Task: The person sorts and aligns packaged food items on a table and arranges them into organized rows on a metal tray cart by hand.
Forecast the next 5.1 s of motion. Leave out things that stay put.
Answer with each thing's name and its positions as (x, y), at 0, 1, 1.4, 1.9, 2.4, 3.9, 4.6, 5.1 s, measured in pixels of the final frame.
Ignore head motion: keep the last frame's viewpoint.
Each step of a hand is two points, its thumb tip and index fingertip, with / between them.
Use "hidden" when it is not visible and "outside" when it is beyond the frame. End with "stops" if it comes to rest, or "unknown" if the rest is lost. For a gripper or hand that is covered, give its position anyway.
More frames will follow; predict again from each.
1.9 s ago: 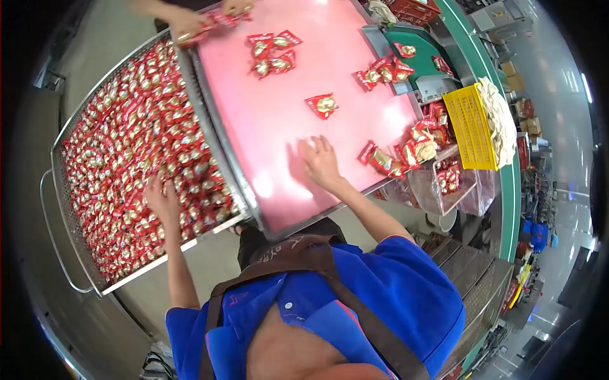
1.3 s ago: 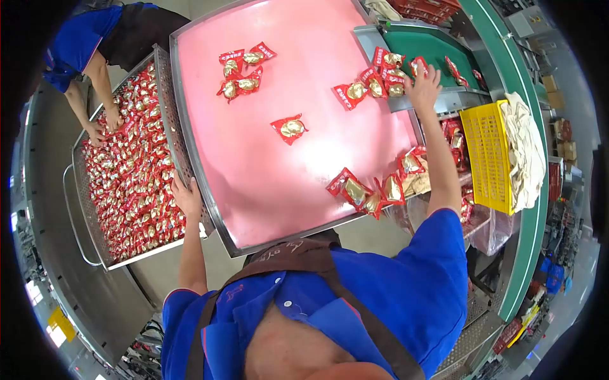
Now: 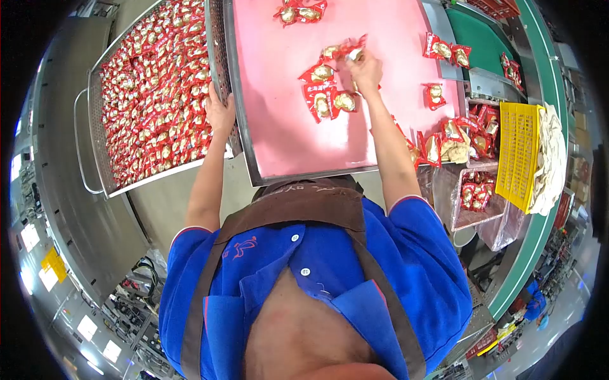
row of red and gold egg packets: (322, 99) (305, 116) (304, 119) (307, 119) (314, 121) (306, 120) stops
red and gold egg packet: (319, 73) (319, 73) (323, 68) (287, 117) (287, 119) (286, 125) (285, 123) hidden
red and gold egg packet: (344, 102) (344, 120) (356, 121) (326, 123) (326, 123) (320, 122) (321, 123) hidden
red and gold egg packet: (354, 51) (361, 85) (361, 85) (363, 81) (342, 121) (346, 116) (346, 116) (334, 117)
left hand: (231, 95)/(209, 82) (312, 133)/(309, 116) (329, 78)/(325, 62) (295, 141)/(294, 129) (285, 64)/(270, 48) (293, 135)/(290, 112) (273, 143)/(278, 126) (292, 125)/(304, 112)
right hand: (346, 61)/(358, 52) (340, 131)/(345, 126) (341, 132)/(353, 117) (350, 87)/(362, 82) (352, 123)/(367, 109) (325, 138)/(316, 121) (327, 137)/(315, 119) (327, 131)/(312, 112)

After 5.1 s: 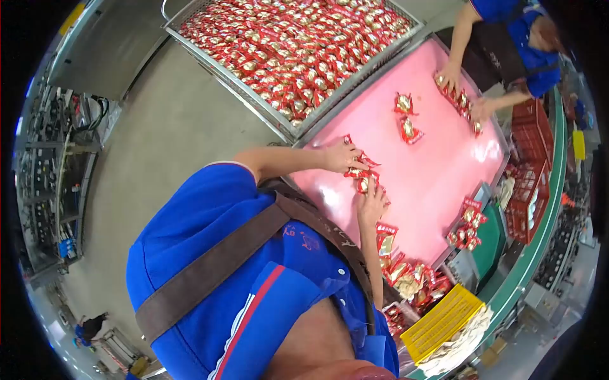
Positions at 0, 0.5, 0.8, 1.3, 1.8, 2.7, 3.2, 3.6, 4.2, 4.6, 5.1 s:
row of red and gold egg packets: (363, 172) (265, 20) (262, 21) (268, 25) hidden hidden hidden hidden hidden hidden hidden
row of red and gold egg packets: hidden hidden hidden hidden (480, 188) (477, 223) (421, 171) (403, 169) (399, 166) (364, 160) (357, 161)
red and gold egg packet: hidden hidden hidden hidden hidden hidden (437, 241) (433, 238) (394, 209) (392, 210) (382, 198)
red and gold egg packet: hidden hidden hidden hidden hidden hidden (407, 178) (379, 148) stops
left hand: (350, 167)/(367, 170) (246, 28)/(261, 17) (252, 23)/(267, 16) (260, 25)/(268, 22) (297, 41)/(301, 31) (348, 105)/(355, 84) (344, 105)/(355, 83) (344, 105)/(354, 83) (385, 177)/(407, 160) (352, 176)/(373, 149) (351, 181)/(365, 173)
right hand: (362, 195)/(370, 176) (275, 42)/(269, 22) (264, 28)/(270, 19) (257, 37)/(274, 25) (341, 112)/(358, 101) (476, 213)/(479, 222) (417, 167)/(431, 167) (434, 230)/(435, 243) (378, 208)/(399, 208) (377, 207)/(396, 207) (366, 204)/(383, 196)

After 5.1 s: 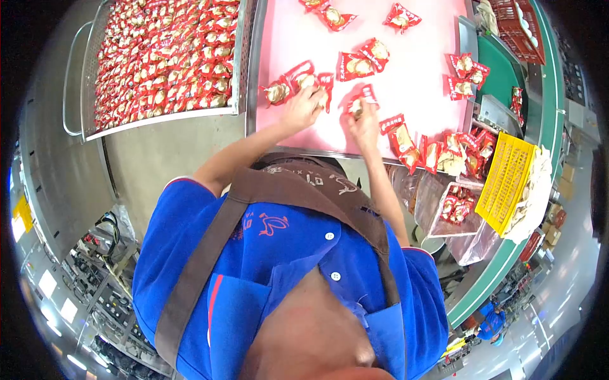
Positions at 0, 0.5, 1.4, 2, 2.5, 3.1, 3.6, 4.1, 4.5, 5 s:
row of red and gold egg packets: (309, 85) (315, 101) (320, 102) (329, 106) (336, 99) (204, 64) (141, 46) (145, 49) (150, 46) hidden
red and gold egg packet: (360, 102) (339, 105) (339, 105) (339, 106) hidden hidden hidden hidden hidden hidden
red and gold egg packet: (277, 92) (278, 90) (278, 90) (290, 97) (298, 86) hidden hidden hidden hidden hidden
red and gold egg packet: (377, 53) (377, 53) (383, 49) (372, 112) (370, 105) hidden hidden hidden hidden hidden
left hand: (319, 107)/(325, 91) (314, 96)/(310, 81) (265, 97)/(274, 88) (296, 109)/(290, 90) (309, 106)/(329, 100) (185, 79)/(195, 63) (130, 55)/(136, 40) (137, 50)/(141, 42) (138, 48)/(137, 39) (200, 109)/(198, 99)
right hand: (350, 117)/(361, 98) (365, 72)/(356, 56) (375, 48)/(390, 51) (360, 124)/(370, 106) (346, 116)/(338, 99) (243, 73)/(212, 54) (148, 49)/(141, 38) (141, 60)/(146, 39) (162, 85)/(158, 72) (298, 213)/(306, 207)

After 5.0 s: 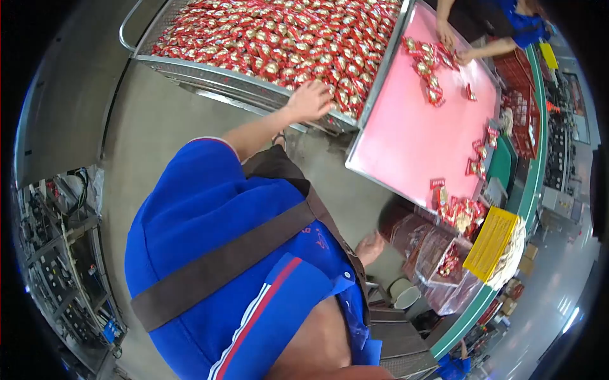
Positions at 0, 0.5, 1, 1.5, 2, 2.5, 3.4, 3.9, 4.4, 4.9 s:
bunch of empty red and gold wrappers: (445, 201) (445, 201) (445, 201) (445, 201) (445, 201) (448, 204) (452, 210) (458, 212) (466, 208) (461, 214)
left hand: (331, 106)/(330, 96) (331, 106)/(325, 99) (334, 104)/(333, 97) (332, 104)/(332, 97) (331, 104)/(332, 97) (348, 87)/(346, 76) (428, 175)/(431, 165) stops
right hand: (368, 234)/(376, 230) (362, 228)/(369, 223) (408, 183)/(417, 181) (411, 178)/(420, 179) (408, 179)/(418, 179) (441, 212)/(453, 207) (453, 218)/(454, 219) (459, 213)/(464, 214) (467, 208)/(469, 206) (465, 216)/(463, 215)

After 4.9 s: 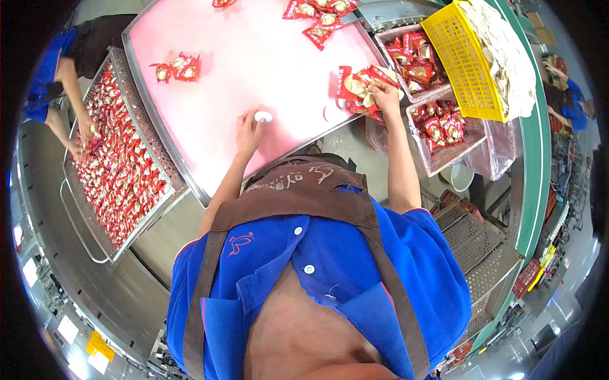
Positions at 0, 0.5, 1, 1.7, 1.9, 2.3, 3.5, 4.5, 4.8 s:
bunch of empty red and gold wrappers: (366, 89) (446, 54) (415, 60) stops
pale duck egg: (263, 118) (263, 117) (263, 116) (312, 99) (309, 86) (317, 75) (298, 108) (336, 5) (329, 6)
handful of pale duck eggs: (333, 113) (333, 113) (333, 113) (328, 101) (322, 98) (318, 81) (299, 89) outside outside
left hand: (263, 120)/(257, 110) (263, 120)/(256, 110) (264, 119)/(257, 109) (316, 106)/(314, 85) (316, 96)/(313, 75) (312, 83)/(322, 67) (302, 119)/(295, 87) (348, 7)/(343, 3) (351, 7)/outside
right hand: (368, 88)/(369, 87) (448, 52)/(453, 53) (413, 64)/(414, 55) (329, 95)/(342, 82) (322, 101)/(337, 85) (302, 106)/(322, 85) (301, 96)/(320, 83) outside unknown

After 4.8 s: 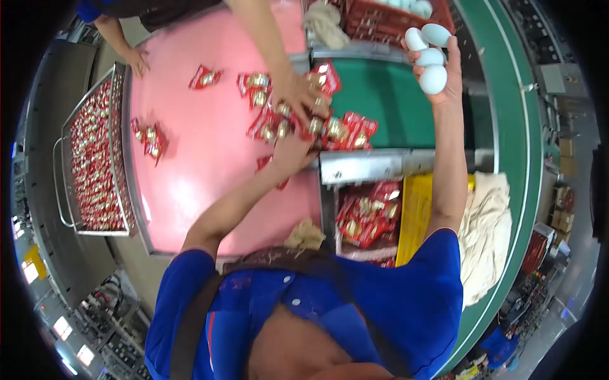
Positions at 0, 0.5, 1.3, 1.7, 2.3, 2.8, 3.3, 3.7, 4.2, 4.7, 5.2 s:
pale duck egg: (277, 161) (261, 161) (271, 119) (337, 31) (419, 7) hidden hidden hidden hidden hidden hidden
handful of pale duck eggs: (429, 55) outside outside outside hidden hidden hidden hidden hidden hidden hidden
empty red and gold wrapper: hidden (277, 133) (243, 95) (252, 88) (255, 138) (276, 227) outside (202, 378) hidden hidden hidden
left hand: (313, 157)/(311, 141) (277, 160)/(272, 152) (240, 109)/(271, 103) (247, 106)/(270, 91) (251, 154)/(260, 153) (282, 228)/(279, 211) outside outside (148, 368)/outside (149, 376)/outside (136, 369)/(149, 377)
right hand: (455, 40)/(419, 30) outside (274, 130)/(273, 105) (331, 43)/(336, 25) outside (282, 221)/(291, 202) (342, 299)/(345, 292) (329, 275)/(336, 269) (277, 228)/(276, 218) (280, 115)/(301, 86) (266, 122)/(288, 101)

